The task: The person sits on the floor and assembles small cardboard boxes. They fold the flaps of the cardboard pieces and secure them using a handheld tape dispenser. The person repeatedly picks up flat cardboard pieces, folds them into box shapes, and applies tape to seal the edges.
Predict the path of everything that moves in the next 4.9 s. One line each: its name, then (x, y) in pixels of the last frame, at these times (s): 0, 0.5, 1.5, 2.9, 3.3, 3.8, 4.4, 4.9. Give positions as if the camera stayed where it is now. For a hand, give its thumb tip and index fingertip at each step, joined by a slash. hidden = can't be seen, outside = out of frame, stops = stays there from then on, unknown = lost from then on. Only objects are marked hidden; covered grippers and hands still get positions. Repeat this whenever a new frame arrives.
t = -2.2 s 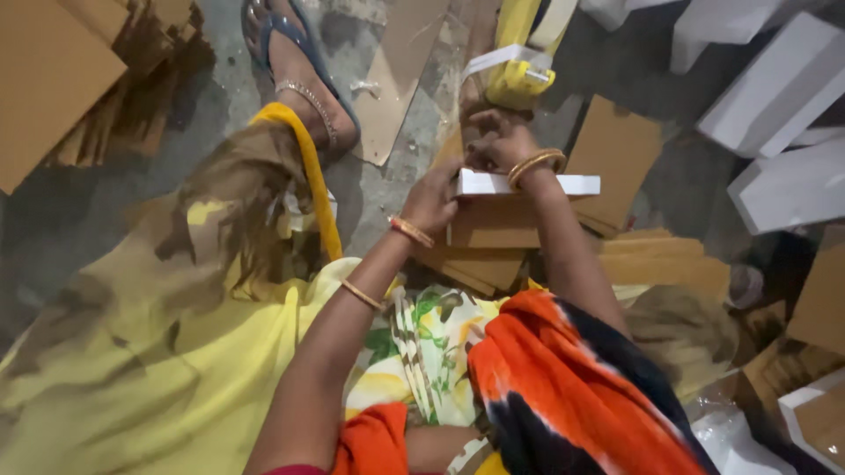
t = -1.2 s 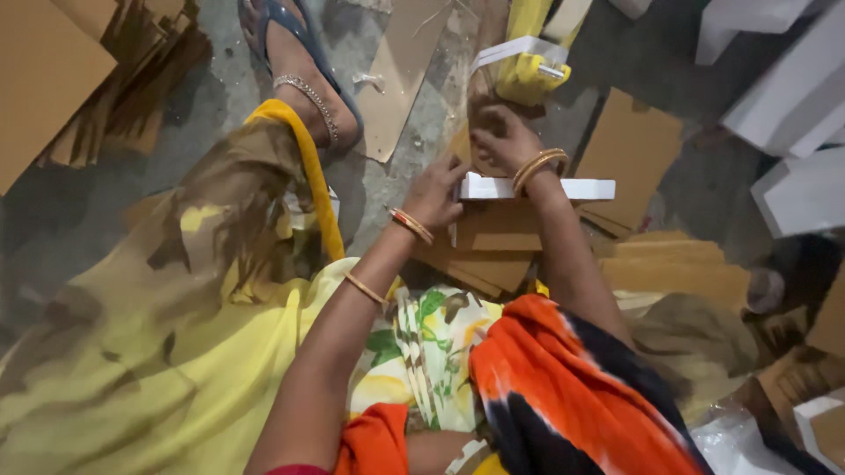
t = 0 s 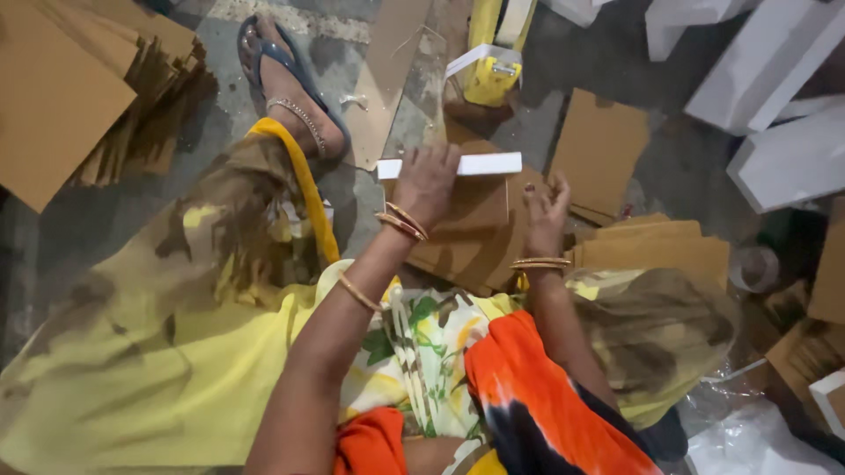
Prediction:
white foam corner piece lined with cardboard: (452, 187) (457, 188) (459, 159) (461, 202) (479, 199) (502, 192) (519, 174) (520, 167)
left hand: (446, 173)/(451, 152) (452, 170)/(454, 155) (455, 146)/(461, 131) (459, 184)/(472, 169) (443, 175)/(457, 158) (440, 171)/(452, 157) (466, 151)/(475, 129) (485, 161)/(475, 137)
right hand: (530, 186)/(554, 175) (518, 54)/(514, 60) (498, 162)/(515, 146) (522, 180)/(527, 159) (542, 204)/(534, 171) (537, 65)/(530, 66) (480, 175)/(477, 172) (472, 182)/(471, 181)

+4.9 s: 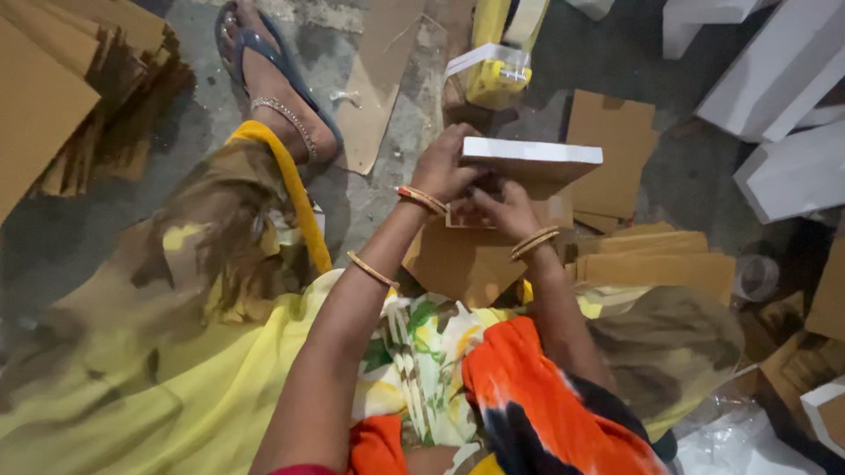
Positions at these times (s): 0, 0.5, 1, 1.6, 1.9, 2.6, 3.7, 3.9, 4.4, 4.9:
white foam corner piece lined with cardboard: (523, 177) (522, 185) (508, 210) (510, 215) (507, 215) (500, 214) hidden hidden hidden hidden
thin stack of brown cardboard sheets: (469, 251) (469, 251) (469, 251) (469, 251) (469, 251) (469, 251) (478, 221) (480, 224) (471, 216) (471, 208)
left hand: (487, 170)/(478, 144) (459, 169)/(474, 129) (444, 212)/(462, 173) (449, 202)/(446, 183) (465, 221)/(470, 183) (441, 216)/(446, 176) (436, 222)/(426, 193) (435, 220)/(427, 200) (430, 216)/(415, 186) (428, 222)/(423, 185)
right hand: (473, 191)/(472, 189) (501, 113)/(531, 60) (476, 164)/(474, 140) (466, 171)/(461, 157) (472, 178)/(458, 170) (535, 212)/(533, 180) (539, 241)/(557, 233) (523, 269)/(540, 251) (522, 207)/(539, 174) (527, 226)/(541, 196)

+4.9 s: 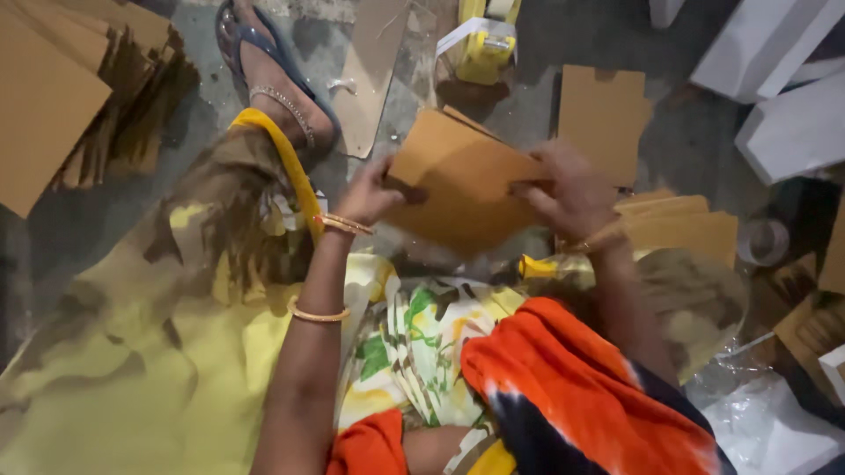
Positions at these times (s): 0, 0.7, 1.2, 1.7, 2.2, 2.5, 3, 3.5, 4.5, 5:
thin stack of brown cardboard sheets: (465, 179) (460, 149) (457, 156) (451, 163) stops
thick stack of brown cardboard sheets: (40, 108) (40, 108) (40, 108) (40, 108) (40, 108) (40, 108) (33, 110) (44, 97) (332, 27) (475, 142)
white L-shaped foam corner piece: (758, 46) (758, 46) (758, 46) (805, 23) (646, 74) (513, 133) (628, 69) (662, 64) (721, 56) (721, 56)
left hand: (423, 196)/(415, 160) (414, 171)/(393, 151) (426, 177)/(386, 129) (424, 182)/(387, 126) (365, 139)/(339, 105) (45, 98)/outside outside/(15, 165) (63, 148)/(74, 156) (185, 147)/(174, 78) (424, 147)/(417, 109)
right hand: (521, 190)/(532, 159) (525, 158)/(553, 111) (681, 83)/(717, 63) (794, 62)/(830, 46) (652, 80)/(677, 43) (375, 383)/(374, 375) (562, 138)/(575, 119) unknown

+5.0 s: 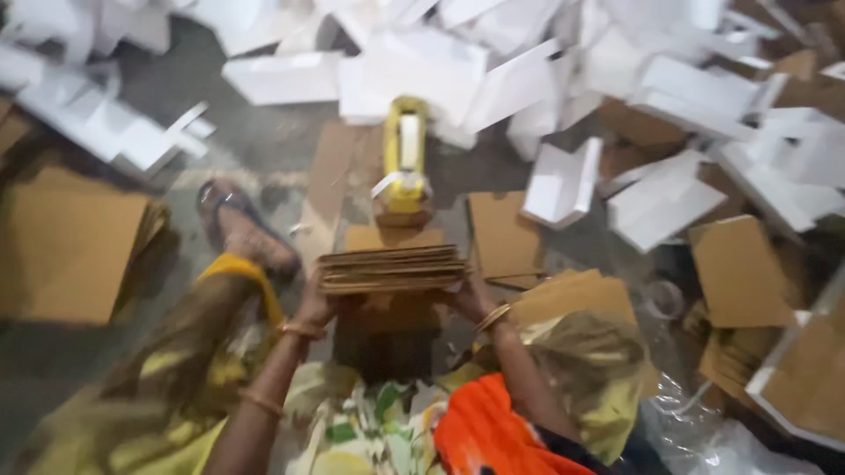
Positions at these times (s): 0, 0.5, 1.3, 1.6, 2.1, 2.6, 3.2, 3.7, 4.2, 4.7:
thick stack of brown cardboard sheets: (392, 269) (403, 268) (398, 281) (396, 277) (395, 271) (394, 267) (374, 274) stops
white foam corner piece lined with cardboard: (808, 376) (808, 376) (808, 376) (808, 376) (808, 376) (808, 376) (808, 376) (790, 391) (732, 391) (673, 291)
creased brown cardboard sheet: hidden hidden (398, 282) (397, 277) (396, 272) (394, 267) (369, 267) stops
left hand: (353, 281)/(343, 254) (370, 294)/(363, 272) (371, 293)/(348, 289) (376, 293)/(332, 268) (383, 289)/(335, 256) (380, 278)/(332, 242) (358, 263)/(325, 243) (355, 260)/(326, 240) (350, 262)/(326, 234) (358, 264)/(333, 233)
right hand: (436, 278)/(440, 256) (433, 284)/(438, 258) (429, 282)/(440, 274) (426, 281)/(455, 264) (415, 280)/(446, 247) (437, 269)/(468, 247) (586, 292)/(592, 264) (761, 425)/(808, 449) (714, 424)/(737, 425) (668, 327)/(661, 331)

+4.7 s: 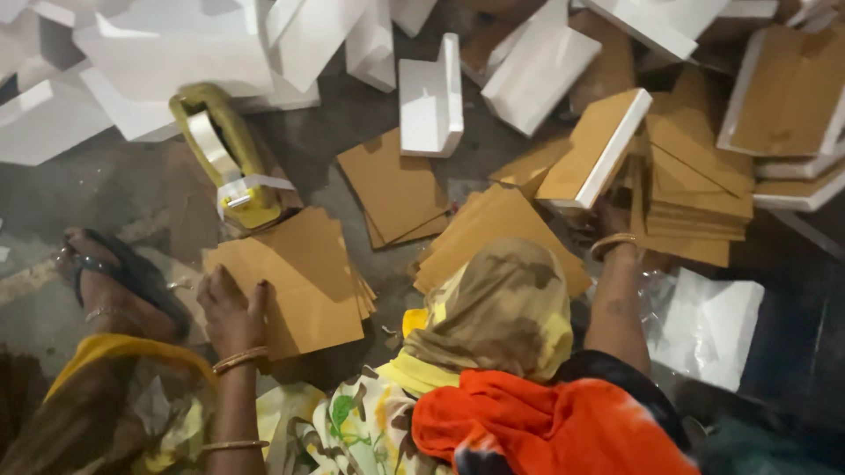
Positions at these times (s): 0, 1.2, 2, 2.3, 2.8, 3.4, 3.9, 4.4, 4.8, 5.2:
white L-shaped foam corner piece: (430, 98) (430, 98) (430, 98) (430, 98) (430, 98) (430, 98) (413, 101) (331, 91) (281, 301) (275, 301)
white foam corner piece lined with cardboard: (594, 149) outside hidden hidden hidden hidden hidden hidden hidden hidden
creased brown cardboard sheet: (284, 286) (284, 286) (284, 286) (284, 286) (305, 284) (299, 294) (298, 297) (288, 267) (283, 256) (267, 260)
left hand: (261, 284)/(215, 266) (281, 297)/(233, 279) (274, 306)/(222, 286) (271, 301)/(239, 281) (280, 262)/(247, 232) (264, 271)/(253, 250) (275, 282)/(272, 269) (253, 243)/(248, 229) (268, 252)/(266, 241) (283, 286)/(272, 265)
right hand: (601, 189)/(598, 193) outside unknown

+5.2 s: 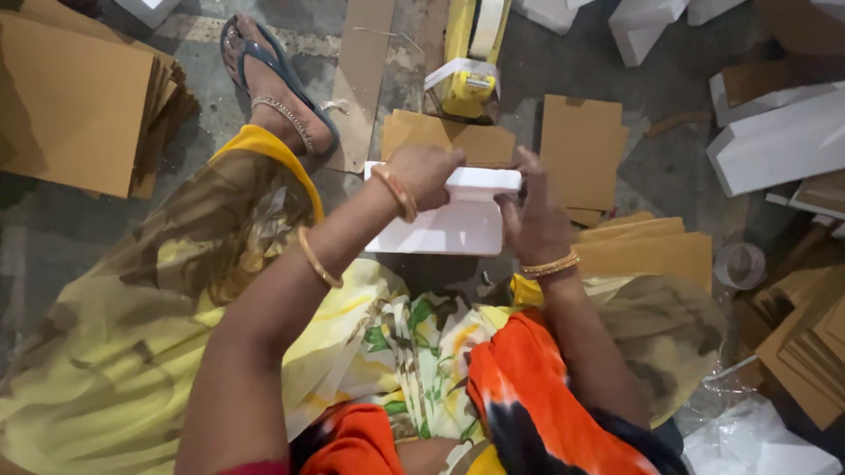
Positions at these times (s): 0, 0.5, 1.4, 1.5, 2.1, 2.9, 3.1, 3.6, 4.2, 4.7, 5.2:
white L-shaped foam corner piece: (442, 207) (455, 192) (448, 182) (448, 183) (425, 154) (423, 149) (417, 140) (417, 136) (413, 138) (411, 129) (417, 129)
small notched brown cardboard sheet: (581, 152) (584, 158) (560, 157) (563, 156) (439, 194) (431, 199) (428, 192) (434, 184) (435, 182) stops
left hand: (449, 196)/(450, 170) (459, 187)/(459, 157) (465, 180)/(459, 155) (468, 176)/(461, 152) (460, 148)/(466, 125) (438, 154)/(441, 139) (435, 159)/(435, 137) (434, 155)/(436, 138) (437, 149)/(437, 129) stops
right hand: (498, 197)/(522, 148) (552, 168)/(545, 134) (589, 141)/(587, 139) (587, 145)/(594, 133) (459, 236)/(438, 202) (430, 241)/(433, 195) (431, 237)/(429, 191) (498, 61)/(495, 64) (492, 177)/(493, 167) (526, 130)/(529, 88) (490, 113)/(506, 66)

